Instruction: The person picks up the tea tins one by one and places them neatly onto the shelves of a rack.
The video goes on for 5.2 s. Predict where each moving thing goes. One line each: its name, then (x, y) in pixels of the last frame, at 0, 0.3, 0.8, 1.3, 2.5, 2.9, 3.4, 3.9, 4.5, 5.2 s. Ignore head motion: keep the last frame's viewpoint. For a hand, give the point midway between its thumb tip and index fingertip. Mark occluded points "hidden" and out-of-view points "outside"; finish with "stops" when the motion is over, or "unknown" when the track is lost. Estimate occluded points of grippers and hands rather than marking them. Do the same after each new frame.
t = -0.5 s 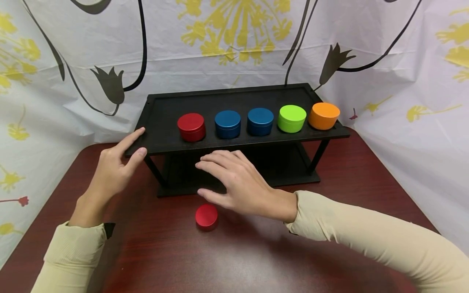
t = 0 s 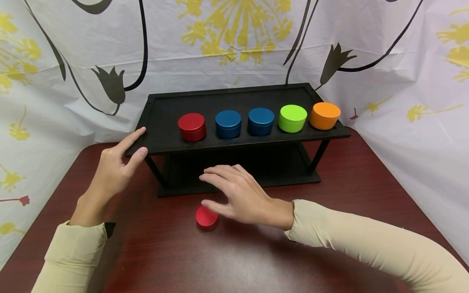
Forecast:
red round tea tin: (207, 216) (207, 216) (207, 216) (207, 216) (207, 216) (207, 215) (204, 215) (195, 205) (186, 200) (176, 188)
right hand: (205, 191) (206, 196) (206, 201) (208, 209) (207, 218) (207, 217) (204, 217) (194, 208) (186, 203) (176, 192)

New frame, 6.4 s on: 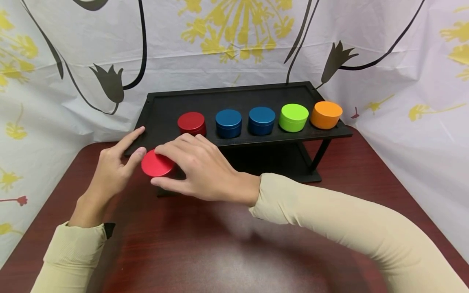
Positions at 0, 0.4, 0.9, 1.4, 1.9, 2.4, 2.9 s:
red round tea tin: (158, 164) (151, 153) (152, 134) (153, 128) stops
right hand: (158, 167) (151, 157) (151, 137) (153, 129) stops

